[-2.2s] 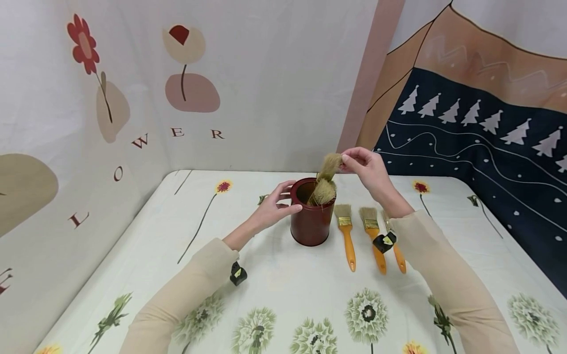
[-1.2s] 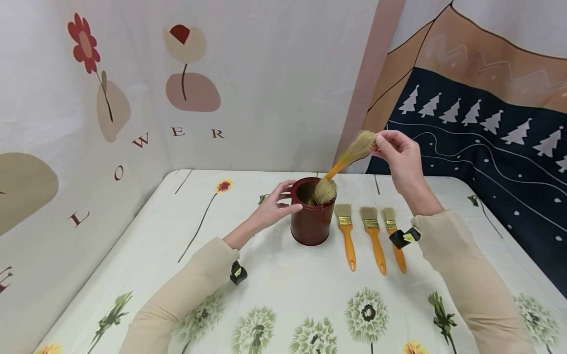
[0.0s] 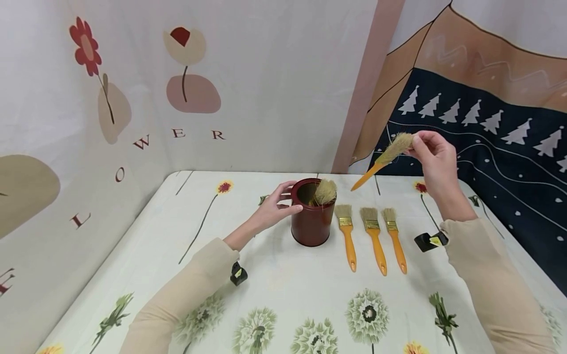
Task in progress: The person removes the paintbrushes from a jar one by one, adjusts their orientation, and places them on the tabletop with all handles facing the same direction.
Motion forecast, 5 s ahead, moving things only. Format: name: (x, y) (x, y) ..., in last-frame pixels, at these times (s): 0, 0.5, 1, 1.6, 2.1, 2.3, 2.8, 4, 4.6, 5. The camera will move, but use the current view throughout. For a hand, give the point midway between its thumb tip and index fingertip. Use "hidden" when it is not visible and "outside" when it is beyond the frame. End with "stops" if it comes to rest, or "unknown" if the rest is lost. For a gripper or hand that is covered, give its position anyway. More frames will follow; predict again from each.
wide orange-handled paintbrush: (380, 163) (391, 172) (408, 186) (419, 203) (427, 218) (424, 221) (418, 229) (415, 235) (414, 226) (414, 226)
right hand: (405, 136) (409, 143) (417, 148) (420, 164) (422, 183) (419, 188) (409, 199) (413, 208) (400, 188) (370, 188)

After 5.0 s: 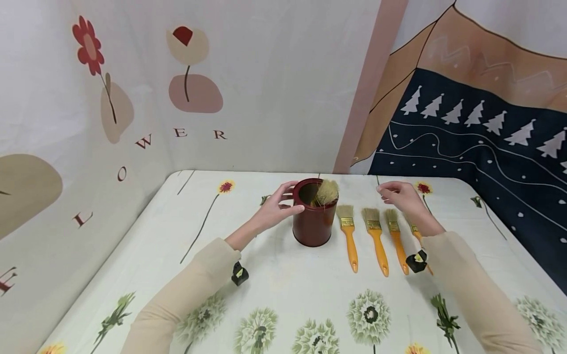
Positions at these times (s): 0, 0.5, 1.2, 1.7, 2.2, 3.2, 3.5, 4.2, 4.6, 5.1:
right hand: (372, 188) (349, 188) (329, 187) (329, 180) (323, 175) (327, 177) (328, 175) (323, 183) (320, 189) (319, 191)

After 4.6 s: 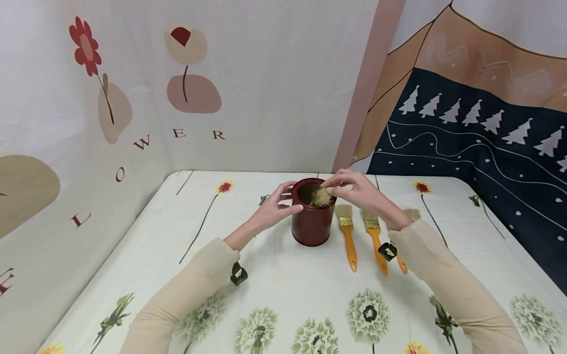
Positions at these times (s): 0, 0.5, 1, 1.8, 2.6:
large bushy orange-handled paintbrush: (321, 198) (321, 198) (322, 193) (332, 180) (396, 158)
right hand: (318, 189) (318, 191) (317, 180) (348, 150) (418, 125)

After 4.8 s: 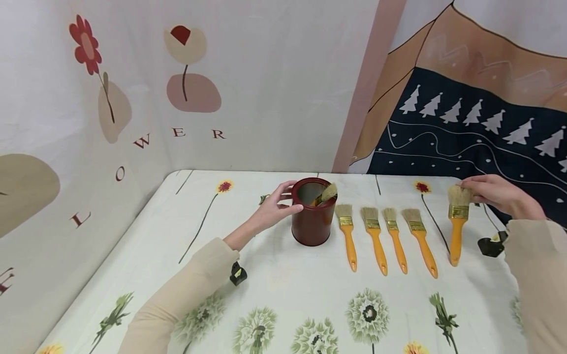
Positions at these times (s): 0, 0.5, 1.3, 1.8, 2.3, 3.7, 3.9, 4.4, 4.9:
large bushy orange-handled paintbrush: (458, 222) (457, 229) (447, 236) (440, 240) (441, 229) stops
right hand: (453, 185) (445, 196) (431, 206) (431, 212) (429, 214) (396, 191) (379, 195) (345, 191) (328, 183)

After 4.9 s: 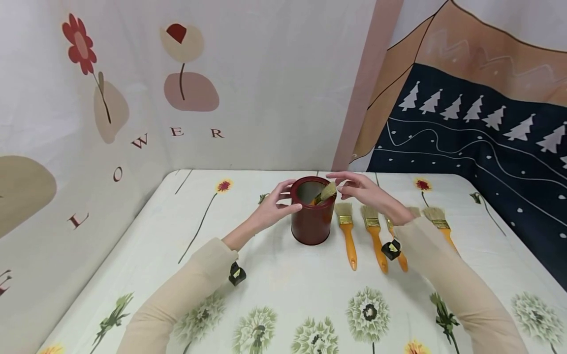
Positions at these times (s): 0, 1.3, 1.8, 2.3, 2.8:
narrow orange-handled paintbrush: (322, 196) (327, 194) (329, 186) (341, 169) (374, 158)
right hand: (327, 182) (325, 183) (330, 166) (353, 143) (393, 130)

